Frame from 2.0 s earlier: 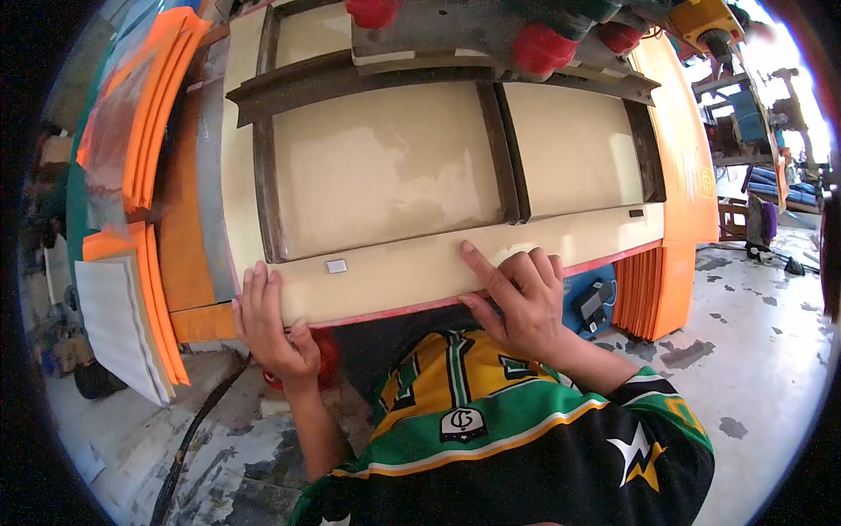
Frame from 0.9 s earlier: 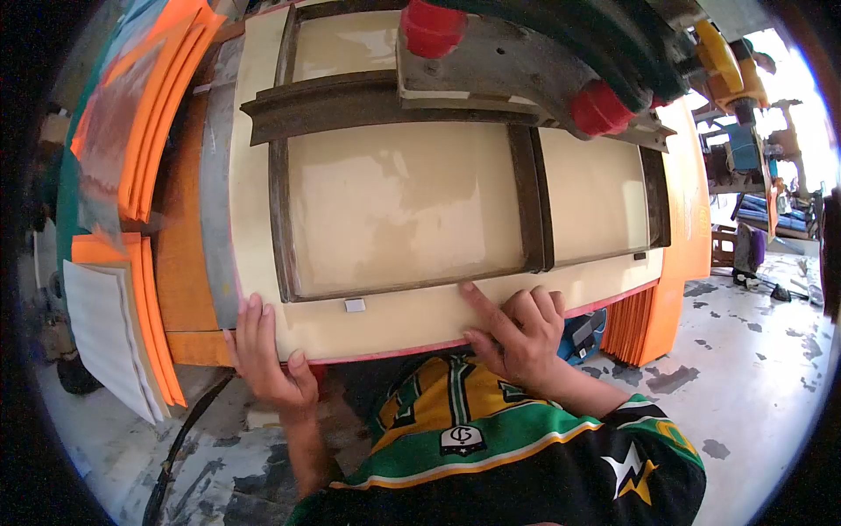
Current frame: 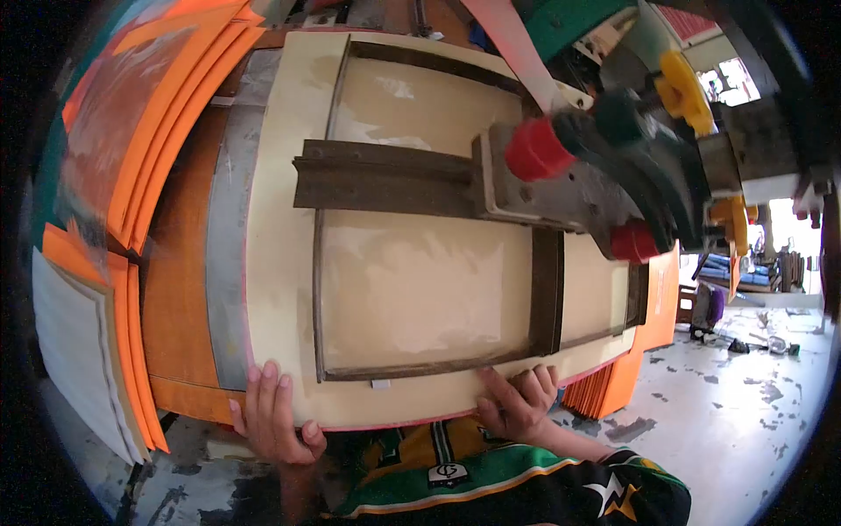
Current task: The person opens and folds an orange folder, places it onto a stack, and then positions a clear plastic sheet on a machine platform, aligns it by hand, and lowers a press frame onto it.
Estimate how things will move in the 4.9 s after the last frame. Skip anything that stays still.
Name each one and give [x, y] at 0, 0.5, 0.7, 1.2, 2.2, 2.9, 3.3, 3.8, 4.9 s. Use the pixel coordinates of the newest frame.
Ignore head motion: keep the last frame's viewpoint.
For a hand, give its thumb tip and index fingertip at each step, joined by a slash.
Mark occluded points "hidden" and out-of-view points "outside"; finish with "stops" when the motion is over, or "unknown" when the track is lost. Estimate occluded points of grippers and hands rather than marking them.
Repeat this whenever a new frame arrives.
left hand: [304, 422]/[275, 377] [305, 427]/[285, 387] [306, 430]/[285, 390] [304, 424]/[281, 382] [314, 420]/[292, 366] [318, 423]/[294, 368] [310, 419]/[284, 368] [301, 421]/[280, 369] [304, 426]/[285, 376]
right hand: [476, 399]/[479, 370] [481, 399]/[483, 378] [482, 401]/[484, 380] [483, 398]/[481, 373] [490, 397]/[494, 370] [486, 393]/[496, 369] [488, 390]/[490, 367] stops

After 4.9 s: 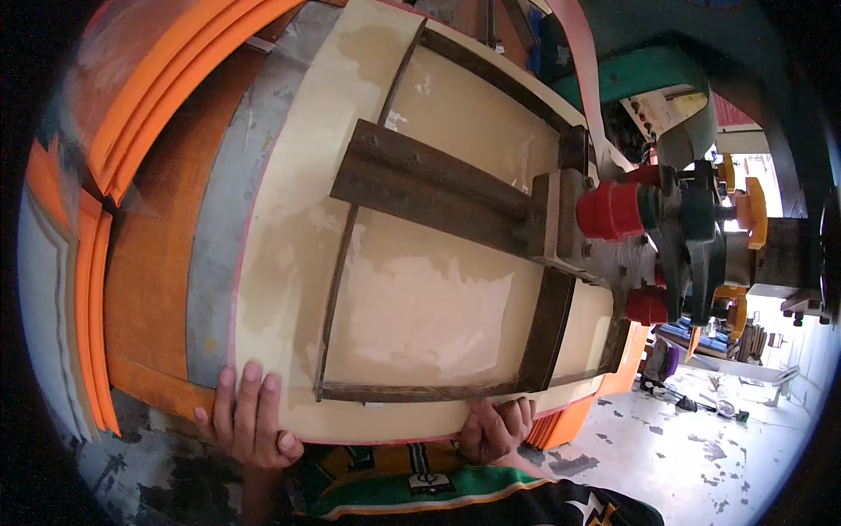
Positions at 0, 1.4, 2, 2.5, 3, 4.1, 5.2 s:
left hand: [282, 436]/[263, 376] [282, 426]/[263, 365] [286, 432]/[260, 368] [280, 430]/[258, 369] [284, 427]/[265, 372] [297, 433]/[277, 370] [298, 433]/[281, 375]

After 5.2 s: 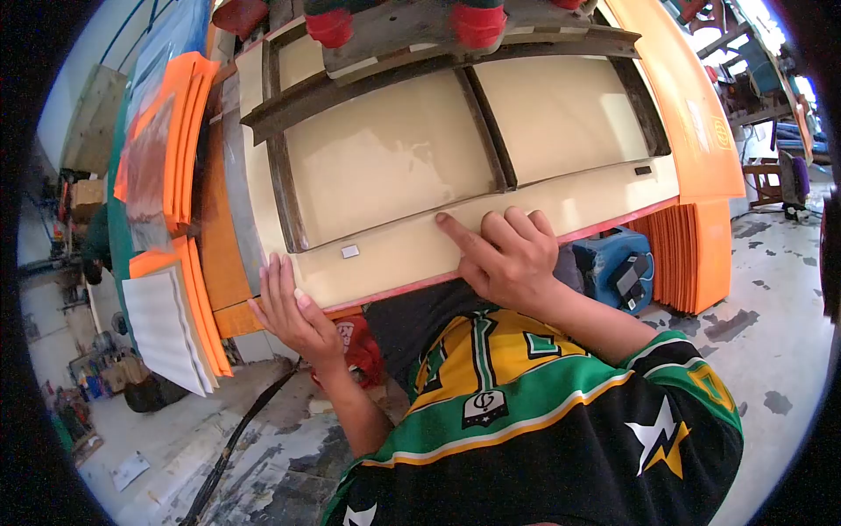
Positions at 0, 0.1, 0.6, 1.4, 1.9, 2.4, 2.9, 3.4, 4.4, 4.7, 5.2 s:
right hand: [476, 249]/[446, 216] [476, 248]/[446, 217] [476, 248]/[443, 213] [474, 251]/[445, 213] [476, 251]/[448, 216] [481, 247]/[453, 219] [487, 249]/[477, 237] [488, 248]/[484, 246] [487, 253]/[479, 243] [483, 246]/[476, 239] [477, 254]/[452, 223]

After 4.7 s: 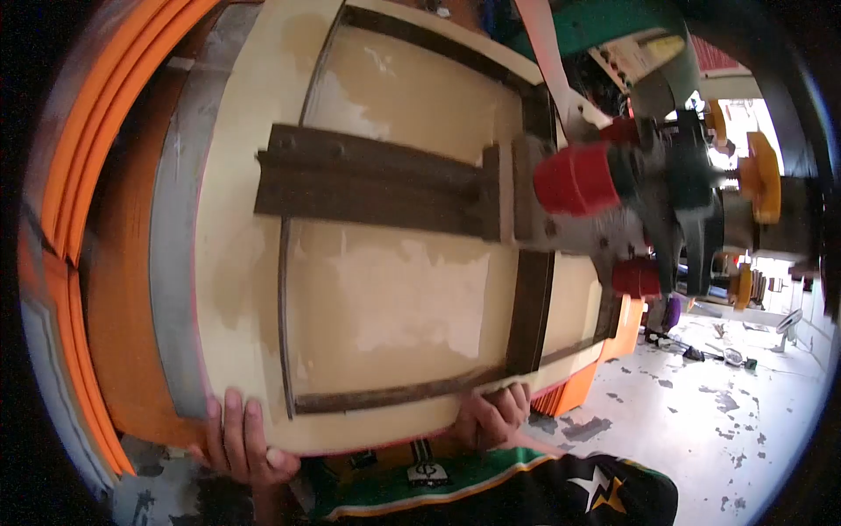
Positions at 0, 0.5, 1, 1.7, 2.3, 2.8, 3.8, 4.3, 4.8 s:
left hand: [270, 451]/[243, 401] [275, 451]/[244, 395] [412, 496]/[400, 453] [489, 405]/[464, 357] [482, 402]/[457, 353] [456, 393]/[442, 352] [165, 492]/[144, 467] unknown

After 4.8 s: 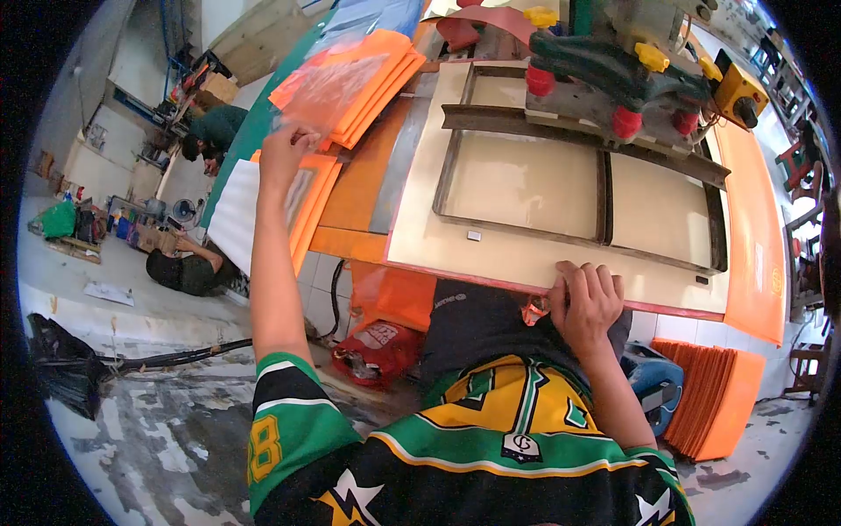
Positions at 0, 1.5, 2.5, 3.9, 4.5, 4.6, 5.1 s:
clear plastic sheet: [328, 92] [472, 359] [683, 372] [690, 304] [695, 265] [701, 266] [684, 247]
left hand: [311, 135]/[310, 135] [372, 449]/[415, 402] [596, 384]/[614, 329] [618, 364]/[632, 349] [635, 378]/[665, 337] [637, 375]/[666, 330] [648, 349]/[674, 305]
right hand: [563, 280]/[566, 267] [609, 411]/[612, 362] [773, 329]/[768, 323] [748, 210]/[744, 216] [744, 183]/[748, 172] [743, 206]/[744, 195] [724, 237]/[721, 210]

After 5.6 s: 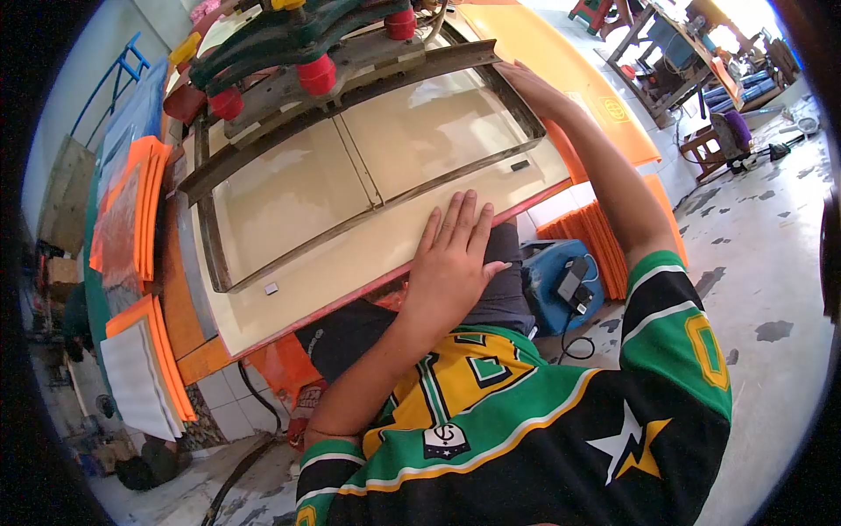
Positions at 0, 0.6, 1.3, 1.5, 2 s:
left hand: [502, 266]/[489, 207] [509, 261]/[486, 199] [505, 256]/[476, 198] stops
right hand: [493, 83]/[480, 64] [517, 92]/[508, 70] stops

